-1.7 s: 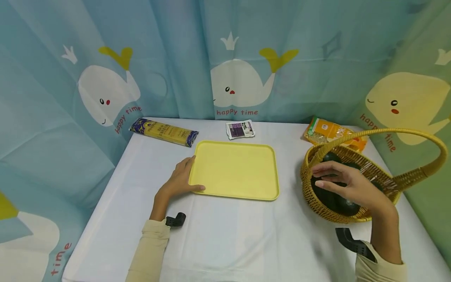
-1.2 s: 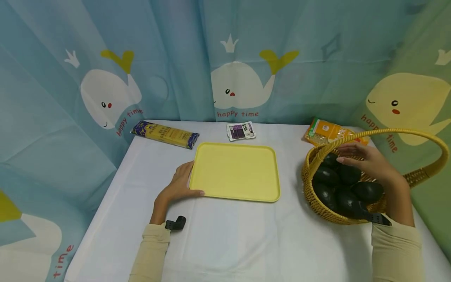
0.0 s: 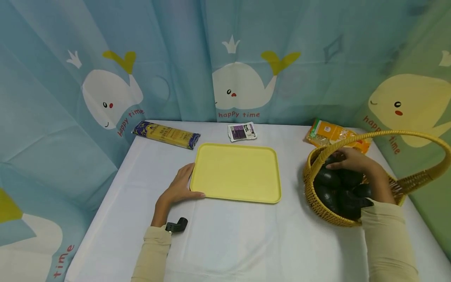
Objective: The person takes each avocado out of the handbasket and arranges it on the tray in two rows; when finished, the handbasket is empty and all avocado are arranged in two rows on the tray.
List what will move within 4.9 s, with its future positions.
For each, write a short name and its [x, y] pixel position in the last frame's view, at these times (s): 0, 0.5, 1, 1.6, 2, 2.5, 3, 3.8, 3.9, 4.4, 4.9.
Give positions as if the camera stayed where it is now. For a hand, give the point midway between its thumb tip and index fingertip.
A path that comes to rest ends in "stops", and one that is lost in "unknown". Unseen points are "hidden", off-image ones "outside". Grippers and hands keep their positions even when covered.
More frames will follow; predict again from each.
dark green avocado: [333, 159] [332, 159] [333, 159] [334, 158] [337, 156] [339, 158] [350, 157] [347, 165] [346, 170] [344, 187] [319, 196]
right hand: [335, 162] [331, 161] [332, 163] [333, 160] [336, 160] [341, 156] [354, 150] [355, 159] [354, 163] [355, 181] [328, 191]

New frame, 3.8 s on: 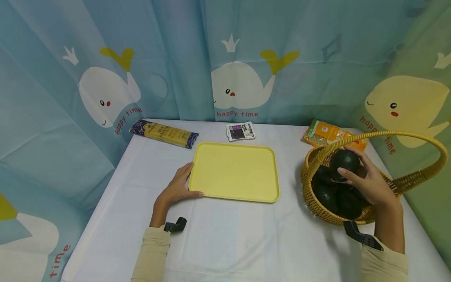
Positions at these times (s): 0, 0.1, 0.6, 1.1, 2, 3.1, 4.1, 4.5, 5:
dark green avocado: [345, 164] [344, 169] [343, 186] [318, 195] [264, 175] [233, 158] [214, 151] [207, 148] [205, 148]
right hand: [352, 159] [351, 163] [352, 180] [326, 190] [269, 171] [239, 153] [219, 146] [213, 145] [211, 143]

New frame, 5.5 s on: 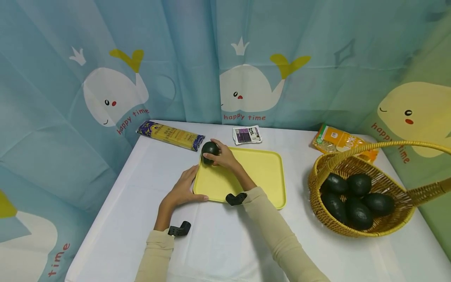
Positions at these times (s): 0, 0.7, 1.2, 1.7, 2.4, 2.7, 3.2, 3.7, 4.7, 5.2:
right hand: [217, 147] [218, 147] [217, 145] [219, 145] [225, 144] [228, 143] [231, 144] [246, 153] [339, 184] [363, 176]

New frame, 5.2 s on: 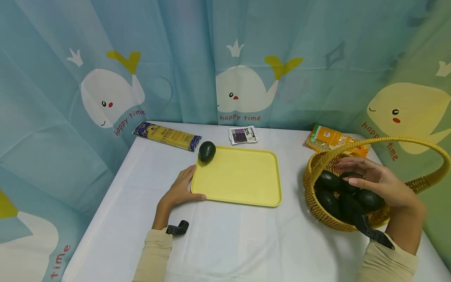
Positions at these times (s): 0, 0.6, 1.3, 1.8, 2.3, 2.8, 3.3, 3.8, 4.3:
dark green avocado: [327, 181] [327, 181] [327, 181] [327, 181] [327, 180] [327, 179] [330, 175] [338, 171] [346, 176]
right hand: [354, 171] [342, 169] [337, 173] [334, 175] [333, 175] [333, 174] [338, 170] [346, 165] [351, 169]

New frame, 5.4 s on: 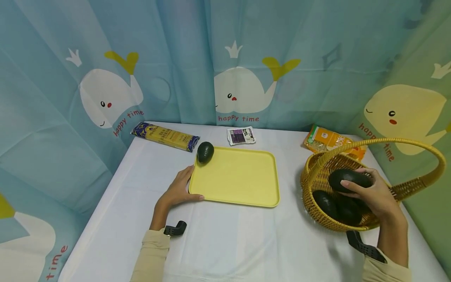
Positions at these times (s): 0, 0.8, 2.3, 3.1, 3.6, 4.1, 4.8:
dark green avocado: [350, 181] [353, 184] [340, 186] [303, 183] [274, 174] [261, 170] [243, 159]
right hand: [359, 177] [357, 177] [350, 176] [310, 175] [281, 168] [267, 163] [249, 153]

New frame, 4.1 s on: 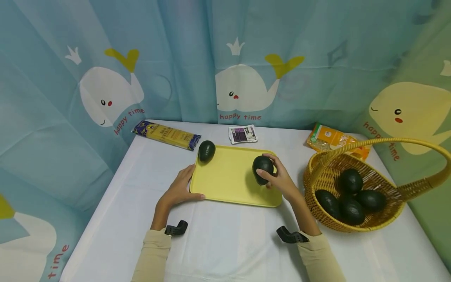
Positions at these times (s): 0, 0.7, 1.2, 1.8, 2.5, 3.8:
dark green avocado: [263, 169] [245, 158] [238, 154] stops
right hand: [270, 162] [251, 152] [244, 149] stops

